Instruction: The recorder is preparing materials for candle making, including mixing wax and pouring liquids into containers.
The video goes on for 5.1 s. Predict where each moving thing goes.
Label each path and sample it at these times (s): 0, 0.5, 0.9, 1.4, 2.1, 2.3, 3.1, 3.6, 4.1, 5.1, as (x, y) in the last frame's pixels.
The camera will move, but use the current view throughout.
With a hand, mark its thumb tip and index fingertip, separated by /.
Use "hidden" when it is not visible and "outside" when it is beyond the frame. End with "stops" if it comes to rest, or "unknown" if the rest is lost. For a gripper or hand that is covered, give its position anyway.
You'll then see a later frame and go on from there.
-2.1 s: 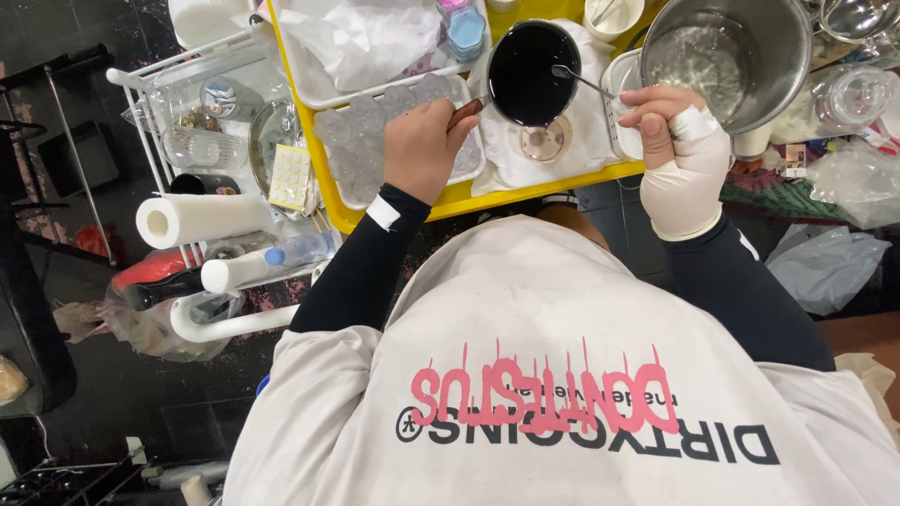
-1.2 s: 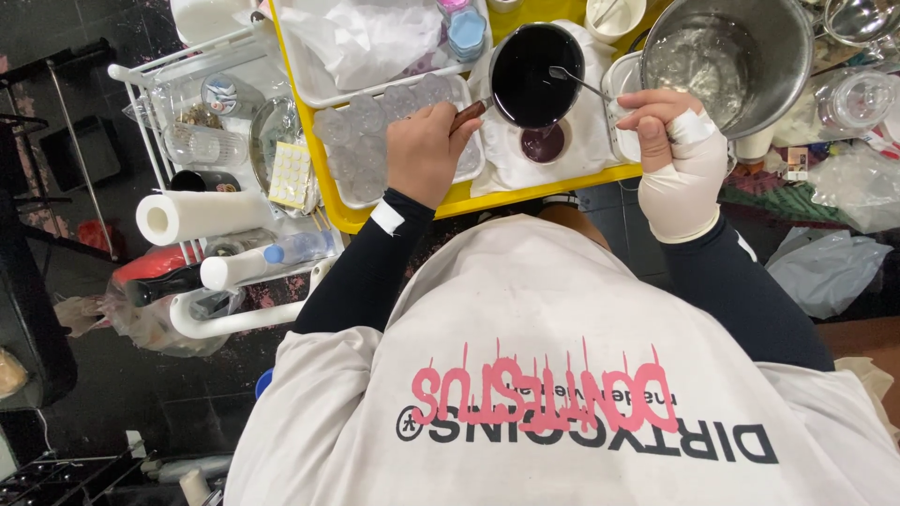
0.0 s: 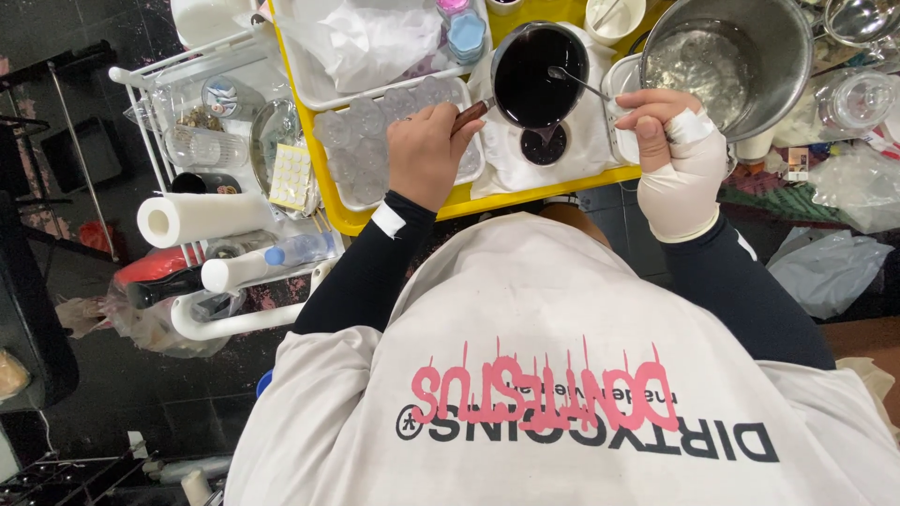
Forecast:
small steel melting pot with wooden handle: (540, 74) (542, 75) (543, 77) (542, 76) (544, 75) (546, 76) (546, 72) (554, 56) (539, 83) (508, 75)
metal stirring spoon with white handle: (602, 94) (603, 94) (602, 95) (604, 94) (604, 96) (604, 96) (609, 89) (627, 68) (601, 99) (597, 89)
left hand: (481, 122)/(456, 130) (482, 125)/(458, 130) (483, 123)/(457, 131) (482, 123)/(456, 131) (484, 125)/(458, 131) (484, 125)/(460, 131) (485, 117)/(457, 126) (489, 101)/(455, 122) (482, 124)/(452, 142) (454, 126)/(425, 147)
right hand: (639, 116)/(625, 126) (642, 117)/(627, 130) (641, 117)/(626, 127) (641, 117)/(626, 125) (641, 119)/(627, 127) (640, 119)/(626, 127) (650, 111)/(633, 125) (676, 97)/(658, 113) (637, 116)/(623, 131) (641, 111)/(624, 122)

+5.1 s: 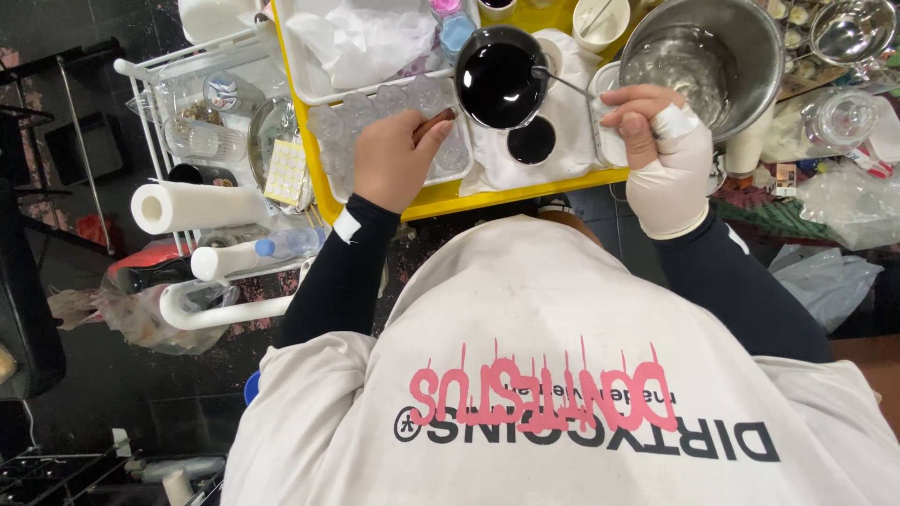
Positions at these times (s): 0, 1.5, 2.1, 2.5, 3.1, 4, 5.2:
small steel melting pot with wooden handle: (502, 77) (629, 98) (634, 106) (638, 101) (657, 36) stops
metal stirring spoon with white handle: (586, 93) (708, 92) (704, 101) (681, 114) (744, 43) stops
clear plastic water bottle: (292, 245) (292, 245) (292, 245) (292, 245) (292, 245) (299, 171) (403, 191)
blue bottle cap: (264, 247) (264, 247) (264, 247) (264, 247) (264, 247) hidden (413, 168)
left hand: (447, 124)/(419, 144) (563, 117)/(535, 122) (569, 123)/(541, 124) (571, 122)/(548, 115) (513, 125)/(499, 104) (311, 174)/(284, 155) (464, 210)/(407, 131)
right hand: (626, 113)/(611, 124) (753, 107)/(728, 114) (722, 117)/(713, 126) (700, 125)/(702, 121) (744, 73)/(753, 71) (567, 147)/(566, 142) (433, 211)/(407, 139)

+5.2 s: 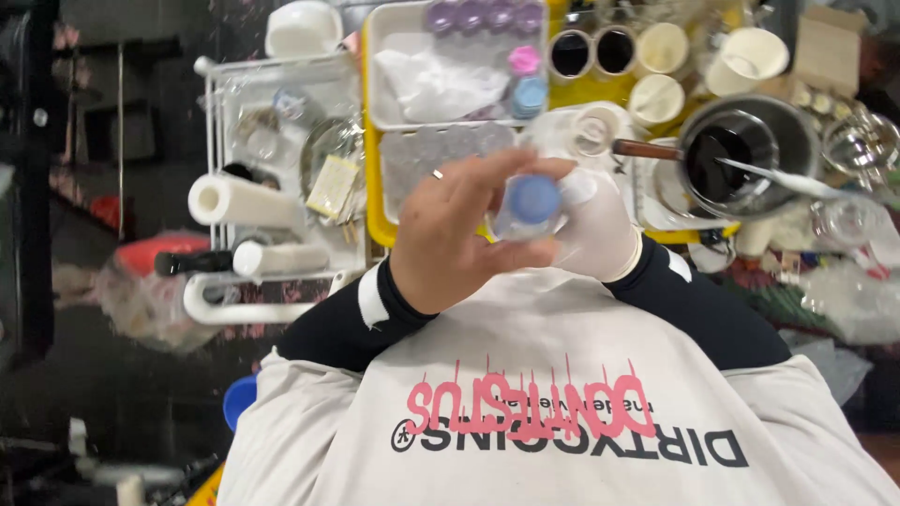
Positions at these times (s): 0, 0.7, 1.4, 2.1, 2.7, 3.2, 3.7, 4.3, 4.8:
clear plastic water bottle: (523, 214) (639, 246) (659, 231) (631, 206) (651, 201) (721, 177) (668, 168) (657, 158) (649, 144)
blue bottle cap: (532, 198) hidden hidden hidden hidden hidden (773, 197) hidden hidden
white paper cup with pink stains: (748, 59) (748, 59) (748, 59) (763, 98) (848, 82) (810, 184) (740, 213) (708, 229) (705, 229)
left hand: (555, 248)/(538, 168) (627, 271)/(652, 207) (636, 291)/(665, 265) (653, 251)/(652, 197) (664, 249)/(663, 185) (657, 193)/(716, 133) (612, 175)/(679, 130) (618, 146)/(671, 133) (594, 127)/(668, 132)
right hand: (509, 240)/(514, 173) (703, 232)/(686, 196) (852, 197)/(823, 180) (748, 131)/(783, 72) (820, 109)/(863, 67) (776, 235)/(819, 150) (694, 246)/(773, 178) (664, 257)/(729, 192) (659, 256)/(727, 190)

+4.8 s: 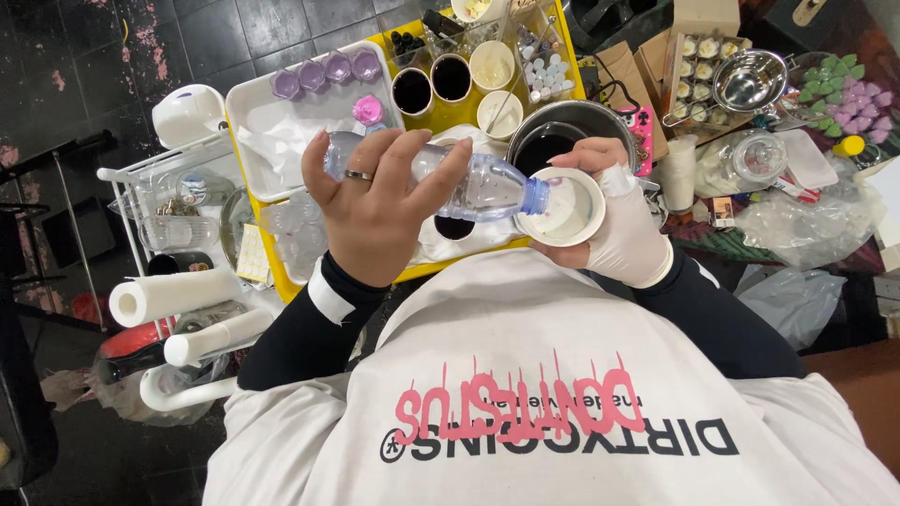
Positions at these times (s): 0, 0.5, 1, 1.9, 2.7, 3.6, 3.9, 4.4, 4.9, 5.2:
clear plastic water bottle: (439, 177) (432, 176) (432, 176) (503, 187) (492, 206) (498, 210) (500, 207) (504, 210) (498, 214) (495, 216)
white paper cup with pink stains: (562, 207) (562, 209) (561, 211) (639, 218) (716, 135) (699, 134) (698, 131) (694, 130) (659, 123) (671, 115)
left hand: (396, 170)/(460, 148) (394, 167)/(460, 150) (393, 170)/(464, 149) (471, 209)/(487, 145) (512, 224)/(495, 168) (518, 229)/(496, 174) (520, 225)/(498, 173) (521, 230)/(502, 176) (512, 239)/(493, 181) (513, 237)/(493, 181)
right hand: (539, 246)/(561, 162) (539, 251)/(556, 165) (537, 252)/(557, 168) (603, 267)/(642, 177) (685, 174)/(719, 108) (682, 177)/(688, 107) (683, 175)/(683, 103) (685, 177)/(668, 106) (676, 156)/(649, 103) (689, 156)/(671, 99)

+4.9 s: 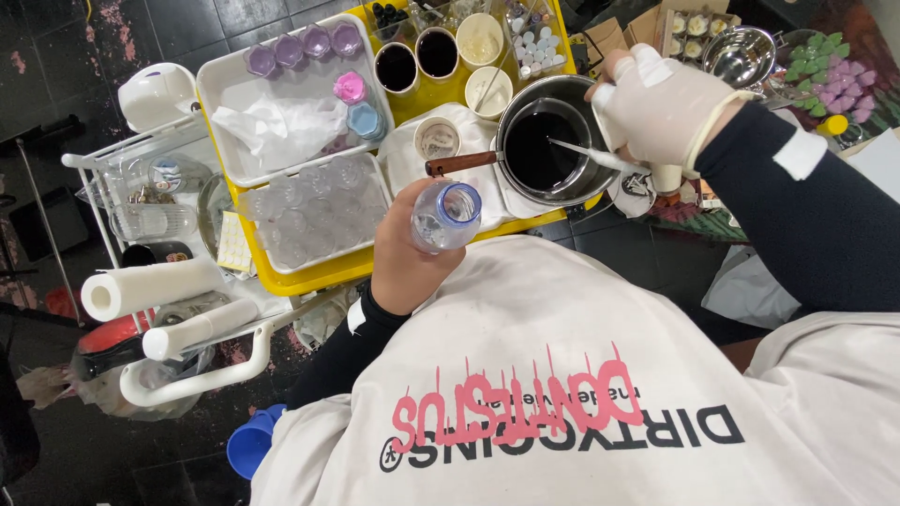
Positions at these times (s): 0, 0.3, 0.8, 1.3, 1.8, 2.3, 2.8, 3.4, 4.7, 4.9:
clear plastic water bottle: (444, 216) (441, 219) (461, 196) (432, 179) (415, 171) (417, 150) (441, 117) (439, 191) (442, 218) (444, 219)
white paper cup with pink stains: (610, 118) (622, 110) (637, 163) (557, 209) (550, 209) (547, 212) (549, 214) (660, 154) (634, 128) (626, 124)
left hand: (461, 242)/(437, 183) (461, 239)/(436, 184) (450, 208)/(447, 159) (382, 165)/(451, 146) (427, 149)/(454, 153) (449, 159)/(470, 158) (477, 172)/(507, 160) (443, 208)/(430, 157) (439, 223)/(422, 182) (441, 229)/(423, 185)
right hand: (629, 152)/(600, 97) (641, 152)/(622, 93) (606, 210)/(633, 124) (535, 257)/(541, 167) (531, 257)/(532, 171) (529, 259)/(529, 176) (532, 260)/(530, 174) (627, 206)/(652, 118) (627, 171)/(620, 110) (622, 167)/(613, 105)

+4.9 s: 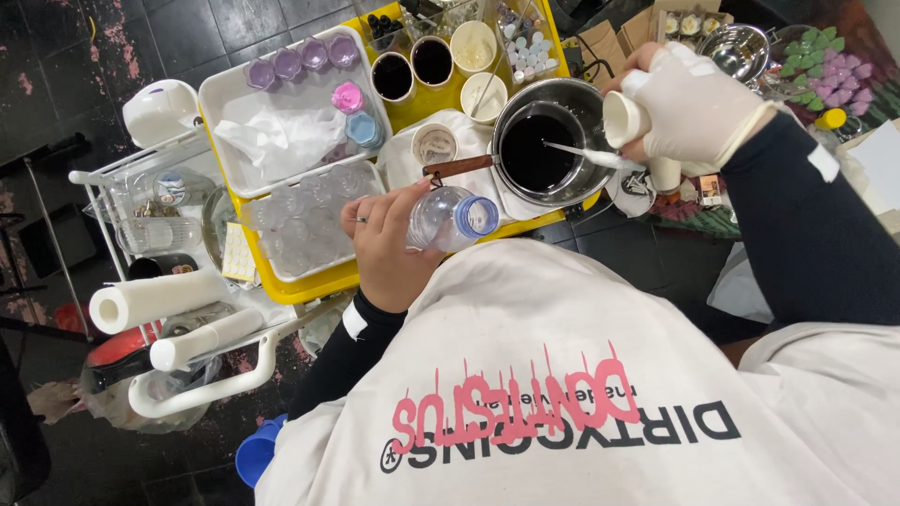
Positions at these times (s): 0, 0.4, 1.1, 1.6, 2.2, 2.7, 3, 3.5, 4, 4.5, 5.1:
clear plastic water bottle: (446, 219) (449, 218) (455, 212) (462, 206) (465, 206) (482, 203) (473, 211) (434, 240) (414, 246) (385, 235) (262, 268)
blue bottle cap: hidden hidden hidden hidden hidden (593, 91) (521, 161) (479, 199) (442, 233) (350, 239) (253, 245)
white paper cup with pink stains: (626, 119) (603, 110) (656, 31) outside (552, 14) stops
left hand: (443, 229)/(424, 185) (446, 244)/(428, 186) (456, 231)/(431, 182) (477, 224)/(439, 179) (477, 224)/(443, 177) (467, 231)/(458, 171) (461, 238)/(451, 177) (436, 270)/(423, 207) (400, 280)/(393, 209) (357, 249)/(359, 212) (294, 260)/(223, 246)
right hand: (622, 163)/(612, 101) (629, 140)/(613, 84) (630, 94)/(647, 1) (586, 48)/outside (604, 57)/outside (603, 98)/(573, 58) (529, 178)/(484, 146) (481, 225)/(434, 208) (450, 267)/(423, 213) (415, 212)/(447, 214) (339, 261)/(349, 232)

